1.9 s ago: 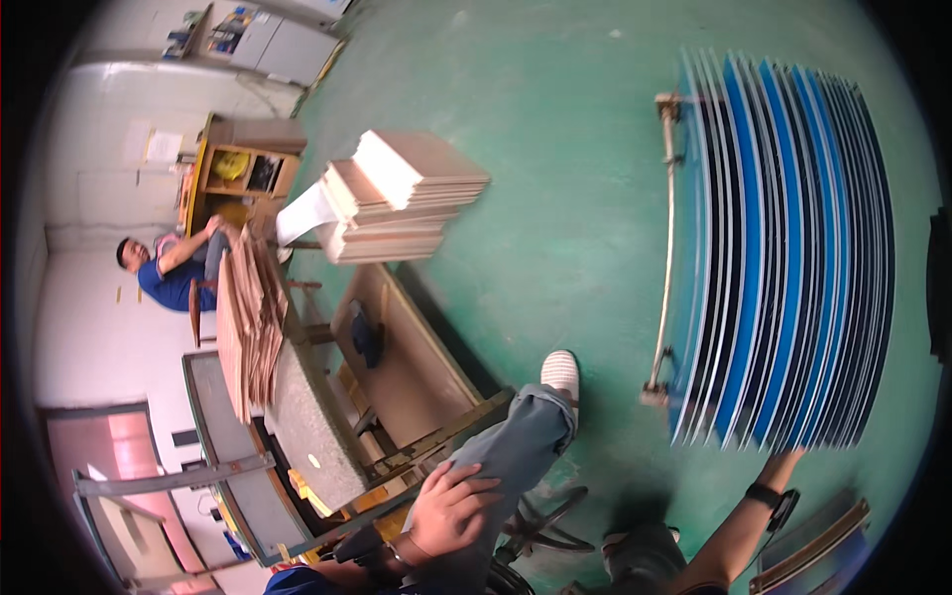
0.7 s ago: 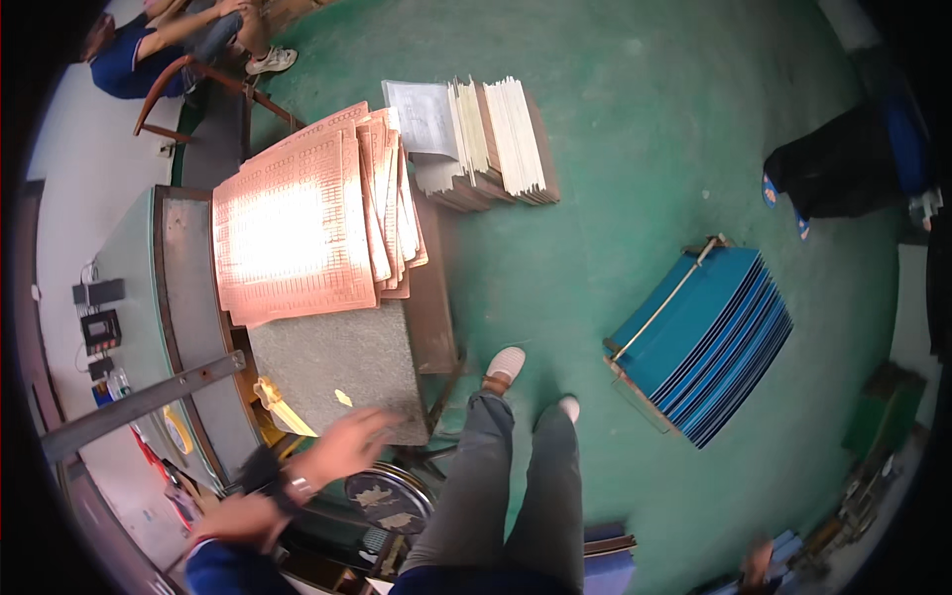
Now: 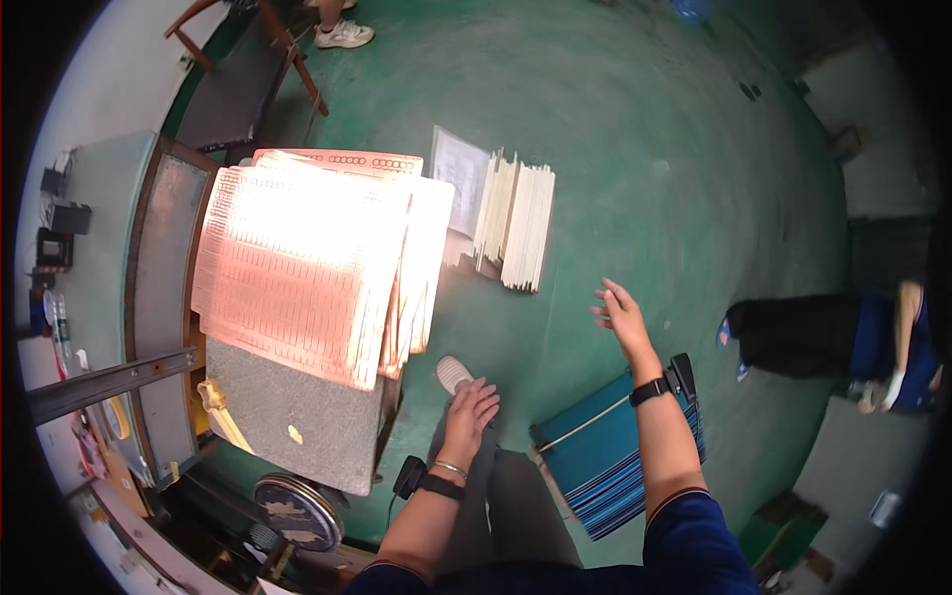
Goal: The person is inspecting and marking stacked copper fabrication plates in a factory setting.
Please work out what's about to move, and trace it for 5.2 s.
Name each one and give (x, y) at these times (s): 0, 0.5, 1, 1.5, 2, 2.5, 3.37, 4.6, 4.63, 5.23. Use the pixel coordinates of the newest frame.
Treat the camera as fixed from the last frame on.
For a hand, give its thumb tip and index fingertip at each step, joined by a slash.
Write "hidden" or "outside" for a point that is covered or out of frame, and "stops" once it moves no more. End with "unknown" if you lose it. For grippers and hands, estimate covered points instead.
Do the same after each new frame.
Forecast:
thick stack of copper plates: (528, 228) (528, 228) (534, 236) (568, 243) (575, 251) (591, 330) (360, 462) (299, 438) (297, 437) hidden
thin stack of copper plates: hidden hidden hidden hidden hidden hidden hidden (527, 213) (527, 213) (546, 226)
left hand: (475, 388)/(486, 382) (495, 351)/(503, 350) (520, 316)/(525, 323) (541, 304)/(558, 301) (554, 304)/(569, 308) (569, 404)/(581, 412) (387, 541)/(394, 524) (306, 476)/(285, 476) (305, 466)/(281, 463) (301, 454)/(280, 455)
right hand: (609, 290)/(606, 279) (584, 211)/(587, 204) (535, 187)/(535, 174) (560, 186)/(573, 183) (579, 199)/(591, 208) (629, 253)/(635, 258) (367, 401)/(376, 379) (530, 264)/(542, 260) (522, 261)/(538, 256) (531, 282)/(546, 267)

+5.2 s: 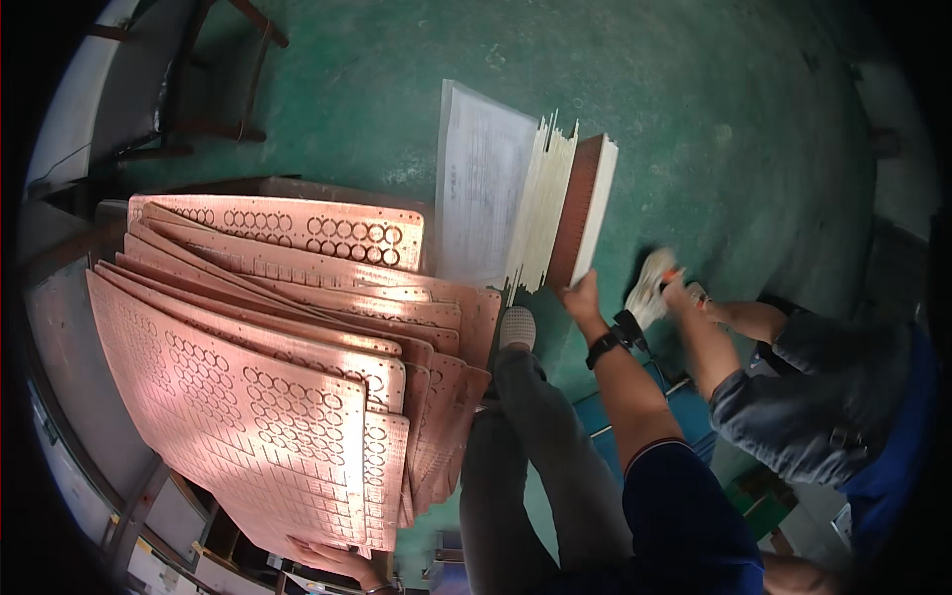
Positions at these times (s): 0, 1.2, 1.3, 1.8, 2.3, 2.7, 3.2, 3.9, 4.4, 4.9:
thin stack of copper plates: (583, 211) (581, 535) (564, 576) outside (324, 543) (306, 515) (290, 517) (294, 545) (273, 569) (273, 569)
patterned copper plate: hidden hidden hidden hidden hidden hidden hidden hidden (291, 549) outside
left hand: (311, 544)/(288, 537) (358, 561)/(331, 542) (407, 578)/(398, 556) outside/(431, 583) (262, 573)/(281, 559) (218, 530)/(213, 513) (236, 520)/(228, 497) (240, 512)/(235, 488) (234, 528)/(217, 509) outside/(285, 592)
right hand: (557, 283)/(577, 263) (626, 580)/(628, 557) outside/(616, 594) outside outside/(391, 577) (414, 583)/(424, 568) (387, 574)/(391, 560) (365, 568)/(377, 569) (332, 564)/(348, 565) outside

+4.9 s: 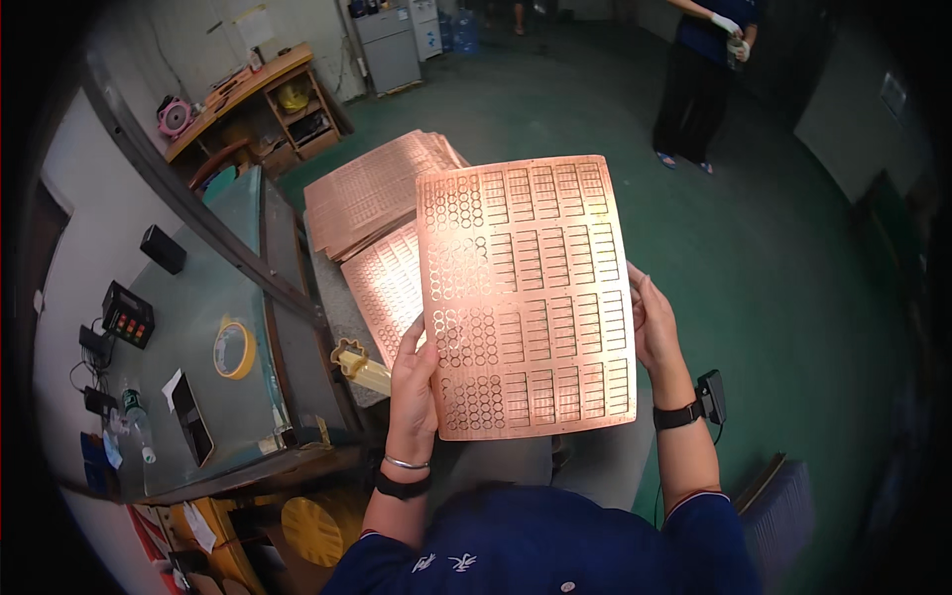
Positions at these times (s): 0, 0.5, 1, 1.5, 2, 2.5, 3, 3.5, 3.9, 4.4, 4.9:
patterned copper plate: (527, 297) (613, 322) (626, 314) (629, 305) (597, 329) (590, 329) (597, 318) (616, 349) (638, 277) (632, 333) (629, 336)
left hand: (433, 343)/(430, 317) (515, 343)/(523, 320) (526, 350)/(531, 325) (511, 343)/(513, 332) (497, 338)/(502, 310) (480, 344)/(490, 325) (495, 354)/(504, 334) (506, 346)/(527, 333) (523, 358)/(532, 340) (498, 357)/(509, 344) (489, 352)/(498, 338)
right hand: (644, 274)/(617, 258) (714, 315)/(698, 299) (728, 329)/(715, 311) (736, 345)/(729, 318) (703, 341)/(704, 331) (705, 341)/(692, 323) (702, 350)/(698, 331) (700, 348)/(683, 329) (699, 361)/(693, 331) (751, 360)/(742, 345) (750, 367)/(742, 350)

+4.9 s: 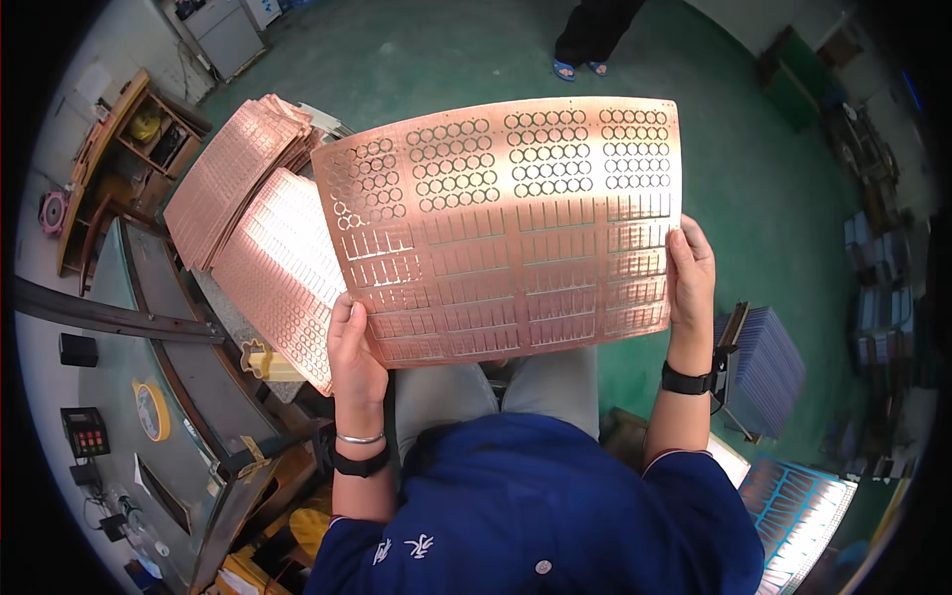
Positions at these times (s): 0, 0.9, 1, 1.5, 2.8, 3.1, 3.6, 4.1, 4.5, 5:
patterned copper plate: (509, 232) (491, 222) (489, 220) (489, 265) (242, 173) (214, 182) stops
patterned copper plate: (280, 271) (280, 271) (280, 271) (280, 271) (280, 271) (280, 271) (262, 285) (245, 289) (271, 260) (294, 237)
left hand: (357, 306)/(362, 286) (327, 306)/(332, 287) (327, 308)/(328, 291) (343, 312)/(323, 284) (261, 367)/(259, 354) (278, 367)/(275, 356) (285, 342)/(283, 332) (262, 345)/(256, 331) (279, 340)/(276, 316) (287, 345)/(283, 320)
right hand: (677, 232)/(662, 213) (674, 226)/(665, 198) (676, 226)/(670, 198) (659, 220)/(652, 210) (366, 114)/(350, 118) (317, 118)/(325, 122) (387, 261)/(371, 239) (397, 213)/(390, 196) (432, 163)/(411, 169) (472, 165)/(449, 168)

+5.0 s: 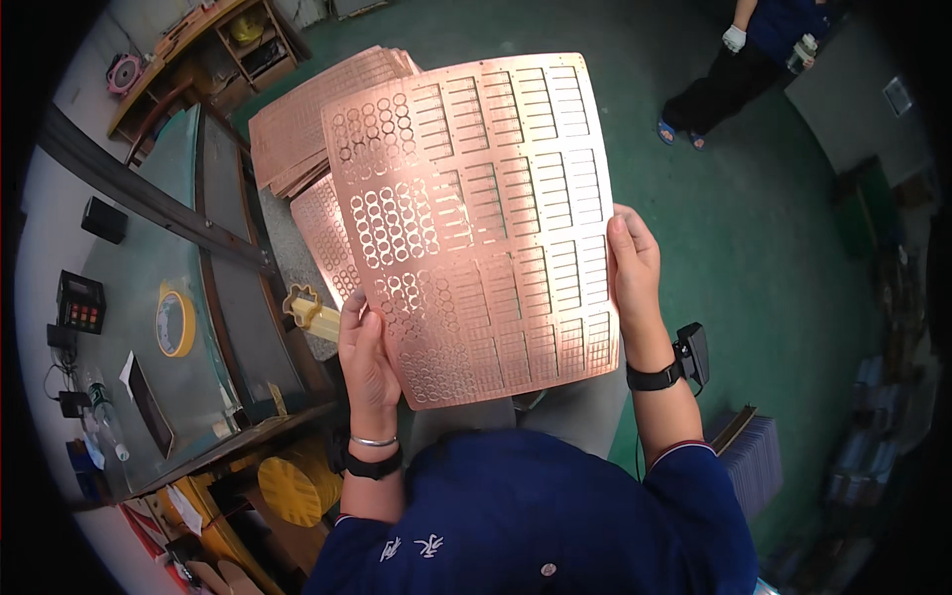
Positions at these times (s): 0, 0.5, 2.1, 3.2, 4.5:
patterned copper plate: (479, 232) (533, 241) (774, 433) (763, 346) (725, 349)
left hand: (368, 315)/(368, 286) (372, 303)/(379, 281) (605, 323)/(614, 279) (513, 294)/(545, 272) (521, 317)/(525, 313)
right hand: (617, 217)/(591, 209) (654, 256)/(632, 243) (763, 401)/(775, 388) (753, 403)/(749, 382) (745, 406)/(745, 391)

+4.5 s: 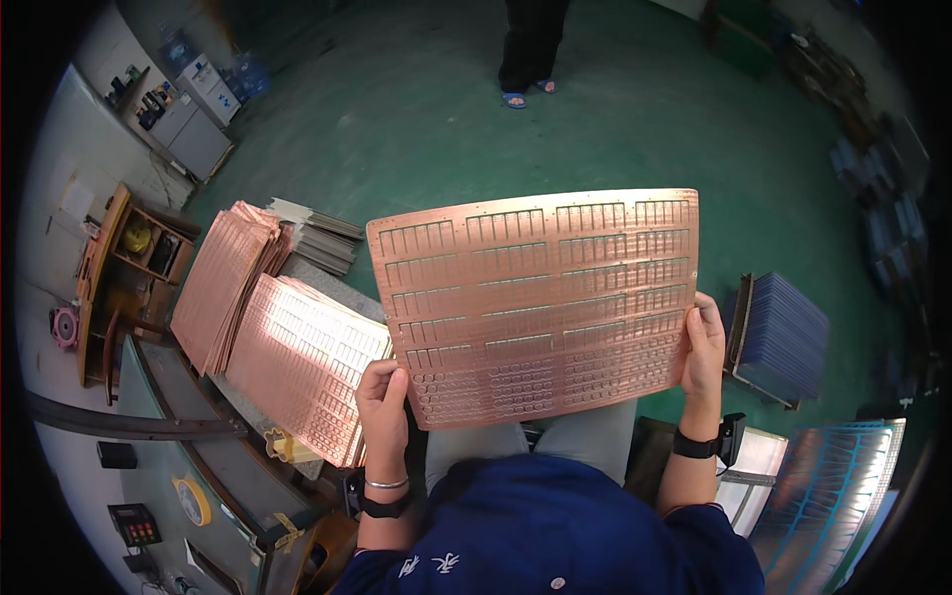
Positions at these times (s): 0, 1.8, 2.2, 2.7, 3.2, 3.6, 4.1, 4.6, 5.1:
patterned copper plate: (541, 306) (516, 343) (516, 359) (406, 399) (205, 273) (204, 281) stops
patterned copper plate: (308, 363) (308, 363) (308, 363) (308, 363) (308, 363) (308, 363) (308, 363) (333, 371) (340, 353)
left hand: (400, 373)/(404, 367) (370, 371)/(365, 337) (375, 398)/(357, 367) (333, 429)/(315, 403) (338, 470)/(335, 459) (341, 477)/(341, 466) (329, 464)/(327, 452) (338, 449)/(327, 440) (330, 463)/(321, 444)
right hand: (694, 308)/(685, 293) (665, 290)/(650, 271) (673, 281)/(664, 244) (603, 275)/(576, 266) (309, 198)/(301, 203) (277, 212)/(274, 219) (357, 270)/(343, 256) (415, 337)/(399, 303) (416, 268)/(410, 261)

